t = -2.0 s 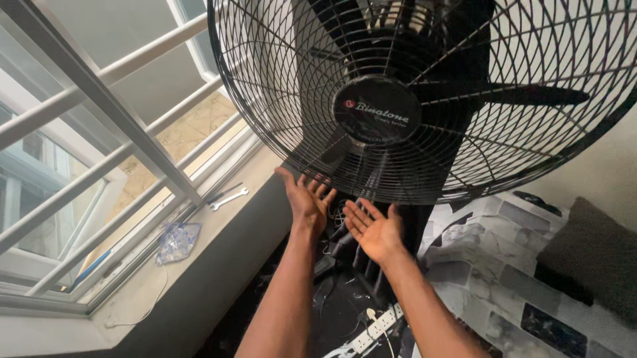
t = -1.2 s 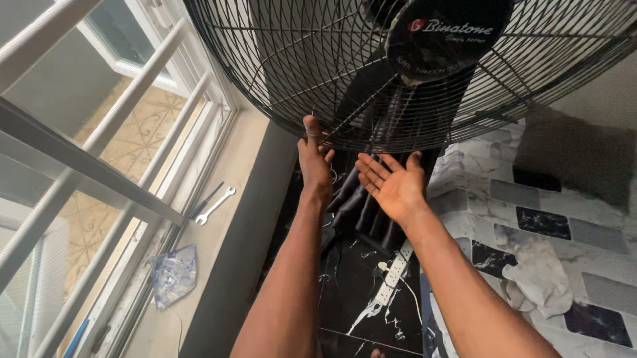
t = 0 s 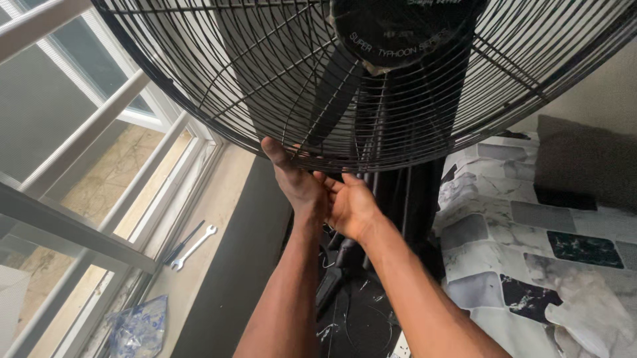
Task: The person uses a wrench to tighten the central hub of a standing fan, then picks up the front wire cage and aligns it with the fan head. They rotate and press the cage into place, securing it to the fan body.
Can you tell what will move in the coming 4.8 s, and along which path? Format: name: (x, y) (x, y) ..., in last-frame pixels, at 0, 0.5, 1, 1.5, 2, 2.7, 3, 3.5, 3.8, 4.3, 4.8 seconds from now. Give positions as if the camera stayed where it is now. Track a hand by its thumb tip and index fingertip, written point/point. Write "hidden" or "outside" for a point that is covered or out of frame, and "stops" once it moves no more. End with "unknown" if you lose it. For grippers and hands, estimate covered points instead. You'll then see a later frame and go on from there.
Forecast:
black standing fan with round wire cage: (403, 20) (381, 29) (378, 30) (377, 31) (378, 32) (382, 22) (392, 15) (394, 37) (411, 7) outside (435, 62)
left hand: (264, 147)/(304, 149) (256, 148)/(282, 136) (256, 150)/(301, 154) (256, 148)/(291, 149) (258, 146)/(288, 150) (262, 146)/(292, 149) (265, 144)/(295, 148) (267, 159)/(270, 164) (214, 103)/(201, 122) (190, 78)/(178, 95) (285, 213)/(295, 214)
right hand: (345, 168)/(317, 175) (354, 152)/(310, 172) (353, 156)/(302, 170) (373, 170)/(310, 167) (382, 163)/(311, 161) (381, 160)/(328, 153) (379, 159)/(334, 157) (530, 150)/(500, 147) outside/(632, 82) (601, 60)/(595, 55) (456, 217)/(418, 222)

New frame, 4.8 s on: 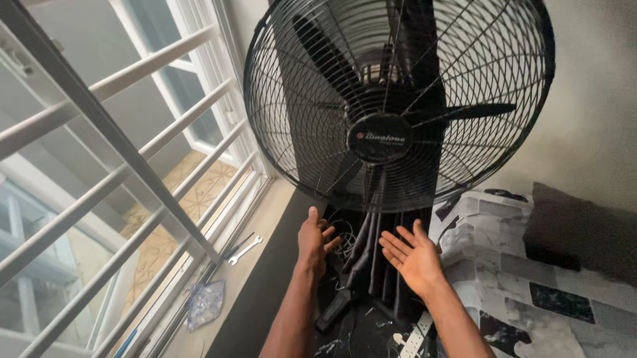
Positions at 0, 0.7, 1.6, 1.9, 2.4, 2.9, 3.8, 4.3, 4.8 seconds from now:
black standing fan with round wire cage: (379, 138) (379, 138) (379, 138) (379, 138) (392, 143) (381, 145) (394, 146) (382, 166) (388, 159)
left hand: (314, 212)/(319, 217) (366, 315)/(369, 314) (360, 309)/(356, 309) (325, 193)/(294, 181) (337, 128)/(279, 86) (327, 134)/(271, 85) (327, 184)/(333, 186) (287, 205)/(322, 201) (256, 187)/(299, 180)
right hand: (419, 223)/(400, 229) (371, 316)/(358, 322) (395, 304)/(391, 301) (476, 172)/(504, 157) (487, 117)/(569, 62) (471, 137)/(561, 82) (452, 195)/(454, 185) (507, 210)/(459, 205) (566, 188)/(492, 187)

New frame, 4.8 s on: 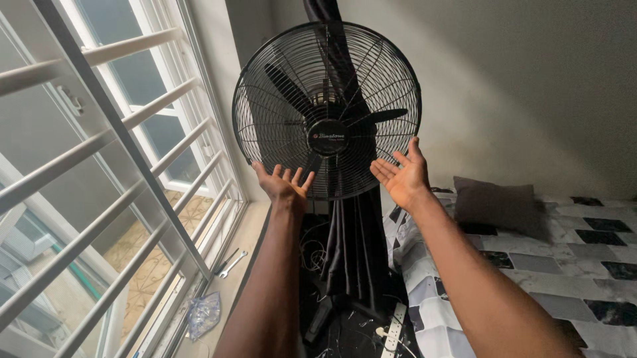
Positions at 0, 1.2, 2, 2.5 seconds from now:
left hand: (253, 164)/(277, 167) (329, 162)/(308, 153) (339, 194)/(331, 152) (328, 139)/(326, 139)
right hand: (417, 138)/(394, 154) (351, 148)/(364, 140) (342, 174)/(358, 147) (388, 129)/(373, 140)

